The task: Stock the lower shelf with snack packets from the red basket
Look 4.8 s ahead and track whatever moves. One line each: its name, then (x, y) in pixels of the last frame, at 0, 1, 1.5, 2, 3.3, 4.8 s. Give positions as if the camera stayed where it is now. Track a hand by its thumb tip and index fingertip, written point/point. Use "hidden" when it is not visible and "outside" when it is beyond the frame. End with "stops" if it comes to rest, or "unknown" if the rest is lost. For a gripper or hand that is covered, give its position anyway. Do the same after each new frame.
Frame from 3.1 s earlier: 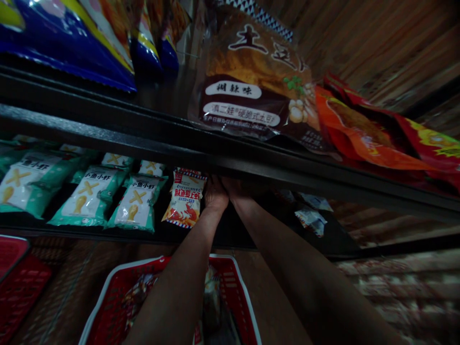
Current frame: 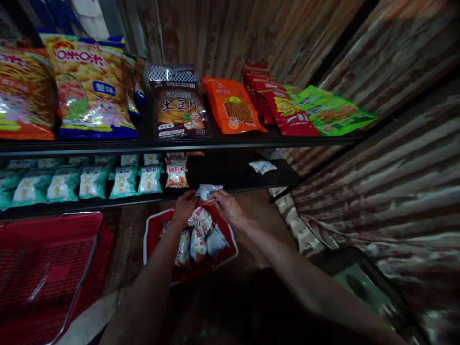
orange and white snack packet: (208, 193) (211, 200) (211, 204) (203, 201) (203, 202) (215, 213)
left hand: (197, 198)/(200, 192) (202, 204)/(203, 198) (199, 213)/(198, 206) (187, 206)/(182, 207) (185, 203)/(181, 203) (209, 225)/(208, 207)
right hand: (215, 201)/(208, 202) (221, 197)/(220, 197) (223, 191)/(224, 193) (220, 192)/(225, 196) (218, 204)/(221, 205) (216, 199)/(218, 187)

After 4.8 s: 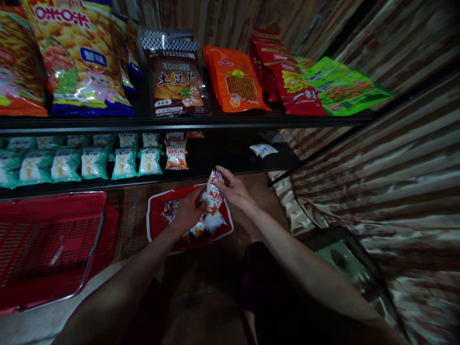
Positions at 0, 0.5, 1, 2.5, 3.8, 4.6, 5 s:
orange and white snack packet: (214, 193) (218, 193) (221, 195) (199, 184) (202, 189) (201, 189) (206, 192)
left hand: (207, 203)/(207, 188) (212, 203)/(211, 187) (212, 204)/(213, 193) (190, 180)/(194, 185) (184, 179)/(180, 179) (186, 176)/(180, 178) (189, 175)/(187, 173)
right hand: (215, 180)/(218, 168) (217, 174)/(221, 177) (225, 168)/(226, 175) (215, 180)/(219, 175) (209, 202)/(212, 198) (214, 200)/(217, 193) (225, 193)/(228, 195)

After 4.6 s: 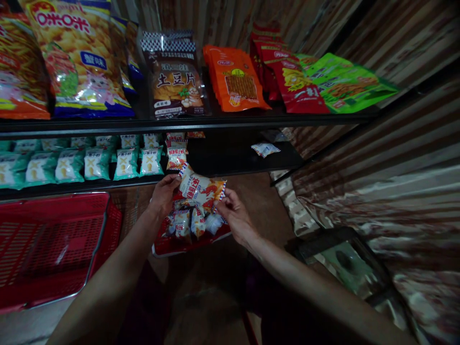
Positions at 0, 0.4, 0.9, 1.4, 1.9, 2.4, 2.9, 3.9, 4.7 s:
orange and white snack packet: (201, 189) (206, 192) (206, 197) (205, 194) (220, 185) (217, 182) (217, 188) (218, 182) (205, 187)
left hand: (185, 177)/(180, 178) (188, 175)/(186, 173) (187, 174)/(185, 176) (187, 173)/(185, 176) (215, 192)/(211, 183) (212, 195)/(203, 192) (210, 191)/(205, 196) (213, 195)/(209, 196) (199, 179)/(204, 181)
right hand: (214, 201)/(217, 193) (225, 193)/(228, 195) (223, 196)/(227, 196) (224, 194)/(231, 195) (230, 200)/(231, 195) (221, 202)/(225, 199) (225, 201)/(225, 199) (230, 191)/(233, 192) (209, 216)/(208, 218)

